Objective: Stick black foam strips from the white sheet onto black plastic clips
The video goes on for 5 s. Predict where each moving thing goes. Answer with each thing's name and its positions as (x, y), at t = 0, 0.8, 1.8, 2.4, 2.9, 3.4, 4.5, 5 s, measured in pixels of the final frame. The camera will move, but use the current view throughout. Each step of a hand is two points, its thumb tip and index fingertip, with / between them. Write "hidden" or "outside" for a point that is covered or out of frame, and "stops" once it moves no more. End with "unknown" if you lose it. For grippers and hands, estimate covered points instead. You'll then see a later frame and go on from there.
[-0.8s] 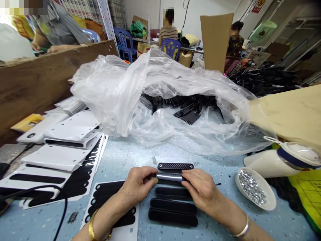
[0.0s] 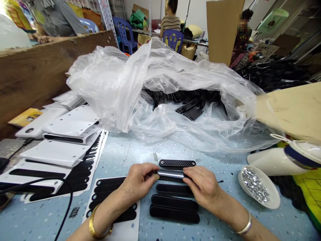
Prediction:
white sheet of black strips: (113, 210) (113, 210) (113, 210) (113, 210) (113, 210) outside outside (56, 125)
black foam strip: (117, 216) (117, 216) (117, 216) (117, 216) (117, 216) (117, 216) (141, 219) (170, 205)
left hand: (157, 175)/(161, 173) (156, 174)/(161, 172) (157, 172)/(163, 175) (157, 172)/(163, 174) (145, 160)/(145, 155) unknown
right hand: (187, 178)/(181, 175) (186, 176)/(181, 176) (184, 176)/(180, 175) (187, 172)/(180, 171) outside outside outside/(119, 238) (175, 231)/(173, 216)

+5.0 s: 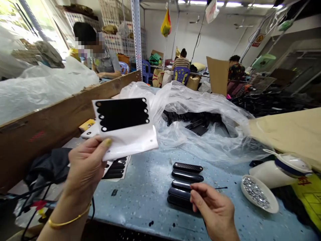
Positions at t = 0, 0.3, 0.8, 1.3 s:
white sheet of black strips: (125, 127) (127, 139) (129, 158) (129, 158)
black foam strip: (184, 194) (192, 195) (184, 194) (195, 179)
right hand: (190, 194)/(188, 188) (201, 197)/(198, 192) (196, 196)/(191, 186) (216, 182)/(210, 178)

